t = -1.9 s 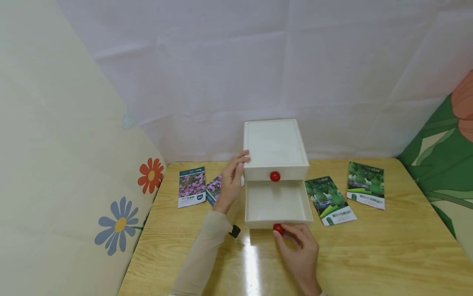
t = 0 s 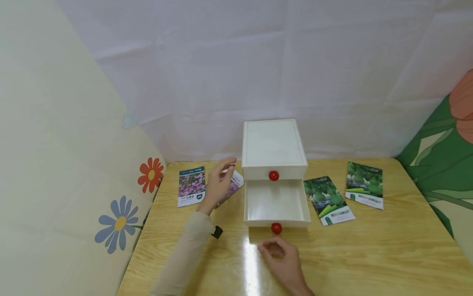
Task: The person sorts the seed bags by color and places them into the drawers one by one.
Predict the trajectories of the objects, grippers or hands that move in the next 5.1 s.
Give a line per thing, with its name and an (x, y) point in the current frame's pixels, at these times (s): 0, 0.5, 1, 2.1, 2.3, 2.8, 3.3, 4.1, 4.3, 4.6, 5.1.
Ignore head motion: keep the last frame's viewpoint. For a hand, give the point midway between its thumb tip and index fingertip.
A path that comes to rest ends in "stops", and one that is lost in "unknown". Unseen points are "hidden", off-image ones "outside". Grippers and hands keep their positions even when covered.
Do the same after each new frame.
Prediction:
pink flower seed packet: (191, 187) (191, 187) (196, 187) (194, 195) (194, 196) (192, 203) (191, 210) (191, 216) (191, 215) (191, 215) (198, 214)
left hand: (236, 164) (216, 172) (198, 172) (187, 184) (182, 185) (177, 192) (173, 202) (167, 210) (167, 211) (164, 211) (171, 210)
right hand: (262, 249) (233, 252) (219, 238) (204, 223) (206, 220) (211, 213) (213, 211) (214, 218) (215, 216) (214, 216) (223, 219)

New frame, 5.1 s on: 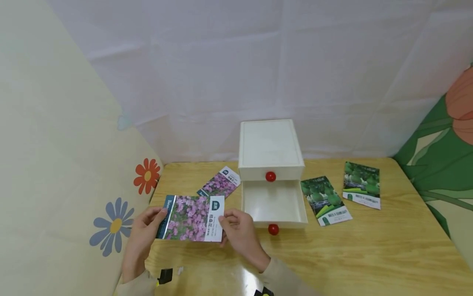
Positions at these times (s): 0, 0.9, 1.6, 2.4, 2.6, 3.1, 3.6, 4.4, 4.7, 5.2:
pink flower seed packet: (191, 218) (218, 211) (241, 209) (263, 205) (266, 204) (268, 202) (271, 201) (273, 195) (272, 193) (271, 190)
left hand: (167, 211) (195, 209) (214, 212) (234, 217) (237, 218) (241, 217) (245, 219) (247, 212) (247, 208) (246, 201)
right hand: (219, 221) (248, 214) (271, 209) (294, 206) (298, 205) (299, 207) (302, 206) (304, 201) (303, 198) (301, 195)

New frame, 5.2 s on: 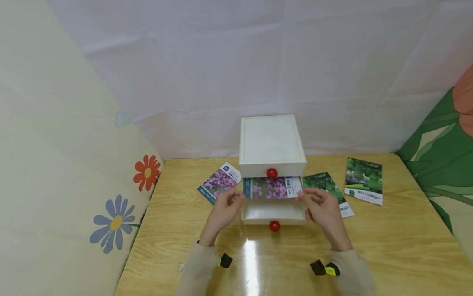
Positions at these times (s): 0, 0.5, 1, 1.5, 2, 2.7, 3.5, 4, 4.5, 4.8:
left hand: (247, 198) (247, 195) (247, 195) (243, 196) (237, 195) (219, 190) (212, 188) (212, 190) (209, 189) (202, 187)
right hand: (303, 192) (303, 191) (303, 191) (305, 192) (302, 195) (282, 203) (262, 207) (258, 206) (253, 205) (250, 203)

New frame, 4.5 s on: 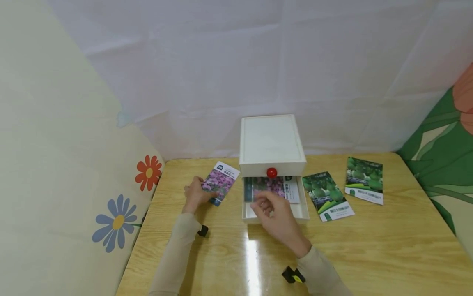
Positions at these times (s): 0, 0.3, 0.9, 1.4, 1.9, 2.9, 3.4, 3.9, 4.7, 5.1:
pink flower seed packet: (219, 183) (214, 182) (211, 190) (205, 199) (202, 213) (208, 217) (216, 212) (224, 210) (240, 207) (249, 205)
left hand: (210, 189) (202, 186) (195, 194) (188, 202) (183, 213) (183, 210) (188, 218) (195, 225) (211, 221) (220, 222)
right hand: (253, 204) (249, 202) (242, 201) (235, 194) (228, 195) (235, 214) (242, 213) (252, 213) (271, 212) (280, 210)

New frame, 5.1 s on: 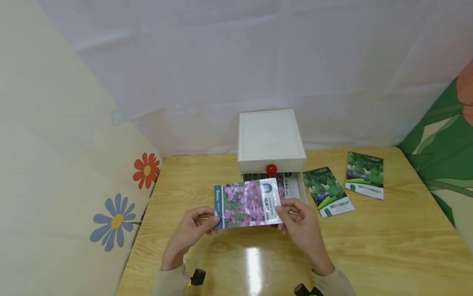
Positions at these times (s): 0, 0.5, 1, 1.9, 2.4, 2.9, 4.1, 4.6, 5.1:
pink flower seed packet: (248, 204) (258, 202) (267, 200) (275, 196) (273, 191) stops
left hand: (219, 221) (231, 223) (241, 221) (249, 215) (248, 209) (249, 206) (248, 204) (246, 205) (243, 204)
right hand: (280, 208) (291, 208) (300, 207) (309, 204) (308, 199) stops

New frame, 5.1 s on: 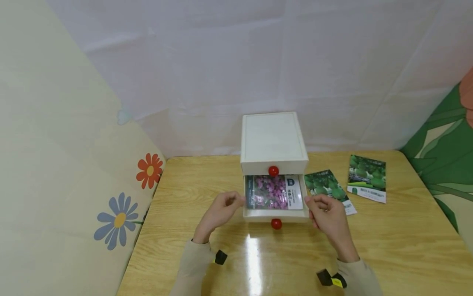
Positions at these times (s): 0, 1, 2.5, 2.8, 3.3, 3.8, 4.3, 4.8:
white lower drawer with red knob: (276, 210) (276, 210) (275, 210) (275, 208) (275, 204) (274, 201) (274, 197) (273, 193)
left hand: (245, 205) (240, 169) (247, 156) stops
right hand: (310, 201) (295, 221) (280, 227) (280, 224) (279, 218) (279, 212) (279, 208) (278, 202)

